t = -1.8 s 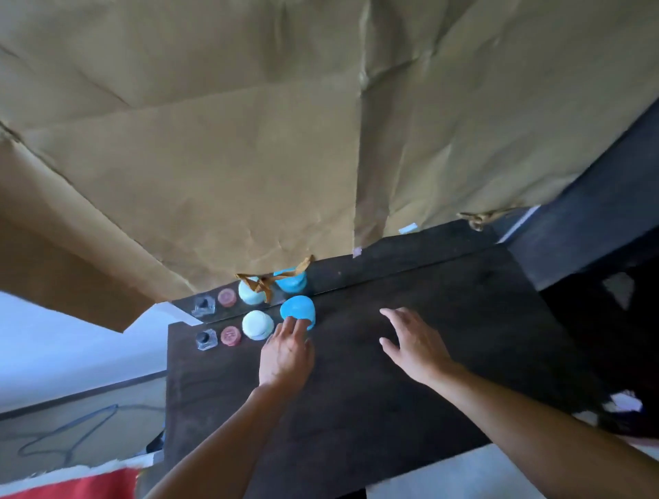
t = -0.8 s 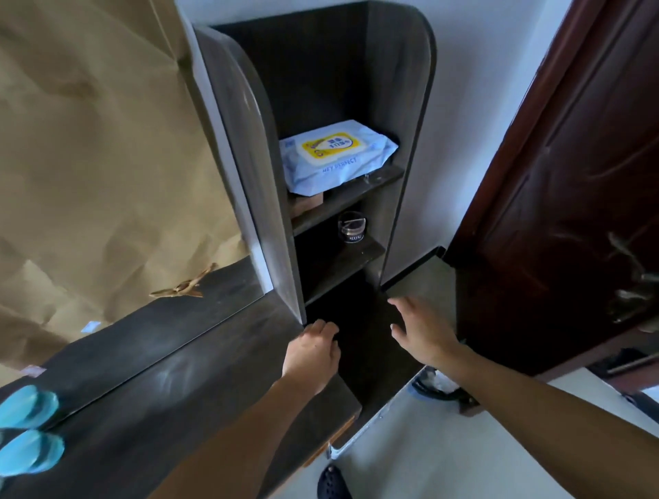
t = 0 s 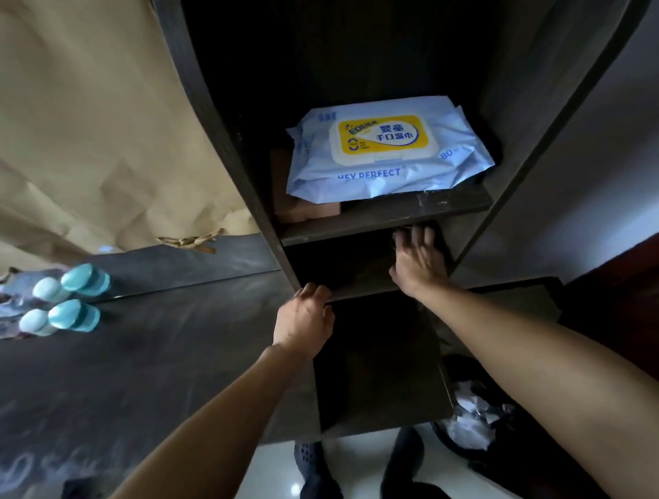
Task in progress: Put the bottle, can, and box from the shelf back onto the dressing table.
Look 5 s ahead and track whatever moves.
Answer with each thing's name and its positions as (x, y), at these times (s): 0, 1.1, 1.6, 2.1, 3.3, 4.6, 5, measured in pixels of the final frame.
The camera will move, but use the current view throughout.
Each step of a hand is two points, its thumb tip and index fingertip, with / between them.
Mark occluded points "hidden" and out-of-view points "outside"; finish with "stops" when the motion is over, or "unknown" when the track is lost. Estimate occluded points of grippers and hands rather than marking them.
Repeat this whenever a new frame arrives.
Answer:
clear round powder jar: hidden (332, 338) (200, 358) (103, 320) (111, 315) stops
blue wet wipes pack: (386, 147) (386, 147) (386, 147) (386, 147) (386, 147) (398, 204) (289, 351)
left hand: (328, 306)/(329, 292) (279, 336)/(275, 323) (141, 415)/(136, 415) (114, 393)/(108, 379) (213, 352)/(213, 353) (355, 176)/(332, 189) (237, 370)/(195, 330)
right hand: (393, 270)/(401, 237) (340, 356)/(321, 313) (200, 378)/(182, 338) (102, 333)/(91, 305) (261, 322)/(257, 309) (478, 195)/(453, 163) (332, 362)/(338, 299)

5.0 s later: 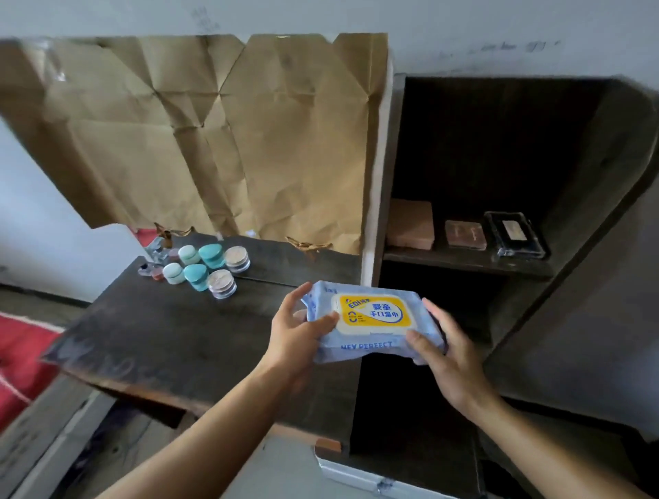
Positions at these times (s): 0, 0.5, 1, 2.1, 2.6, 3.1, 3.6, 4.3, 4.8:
blue wet wipes pack: (372, 321) (212, 366) (102, 327) (109, 304) stops
flat pink box: (410, 223) (410, 223) (410, 223) (410, 223) (410, 223) (410, 223) (408, 211) (403, 281) (269, 345)
black clear-lidded rectangular case: (514, 234) (514, 234) (514, 234) (514, 234) (514, 234) (514, 234) (508, 229) (506, 295) (346, 364)
left hand: (337, 318)/(316, 286) (187, 359)/(183, 364) (77, 325)/(66, 334) (128, 303)/(130, 301) (280, 332)/(277, 331) (428, 276)/(432, 259) (448, 264)/(428, 218) (396, 311)/(412, 281) (266, 360)/(269, 350)
right hand: (404, 331)/(415, 300) (234, 363)/(247, 334) (124, 310)/(143, 298) (183, 333)/(192, 325) (327, 365)/(329, 354) (493, 289)/(495, 275) (482, 253)/(514, 232) (536, 317)/(533, 293) (364, 376)/(355, 358)

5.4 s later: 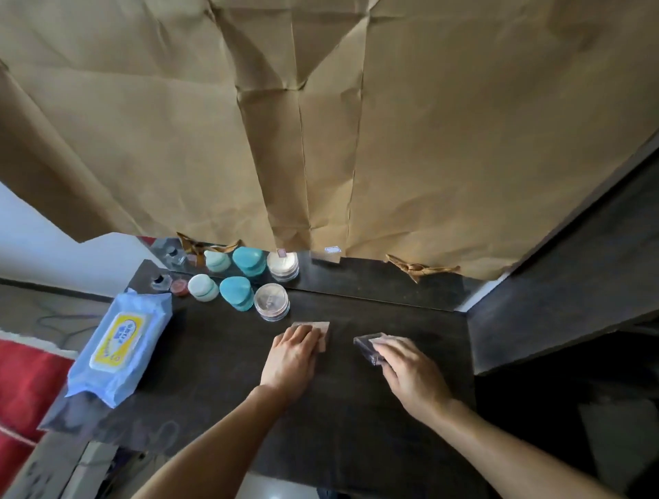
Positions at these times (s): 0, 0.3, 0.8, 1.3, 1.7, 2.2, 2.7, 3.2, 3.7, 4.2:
flat pink box: (312, 333) (308, 320) stops
black clear-lidded rectangular case: (372, 347) (357, 332) (344, 319) stops
small square blush compact: outside outside outside outside outside outside outside (464, 389) (375, 320) (372, 320)
left hand: (313, 360)/(318, 341) (302, 362)/(312, 333) (296, 356)/(311, 334) (387, 371)/(386, 371) (594, 382)/(569, 349) (645, 309)/(624, 308) (630, 328)/(604, 318) (370, 400)/(366, 398) (291, 400)/(286, 390) (290, 399)/(288, 378)
right hand: (385, 365)/(375, 345) (365, 365)/(359, 348) (353, 344)/(344, 331) (452, 398)/(447, 384) outside outside outside (466, 411)/(461, 380) (376, 329)/(372, 310) (388, 331)/(363, 310)

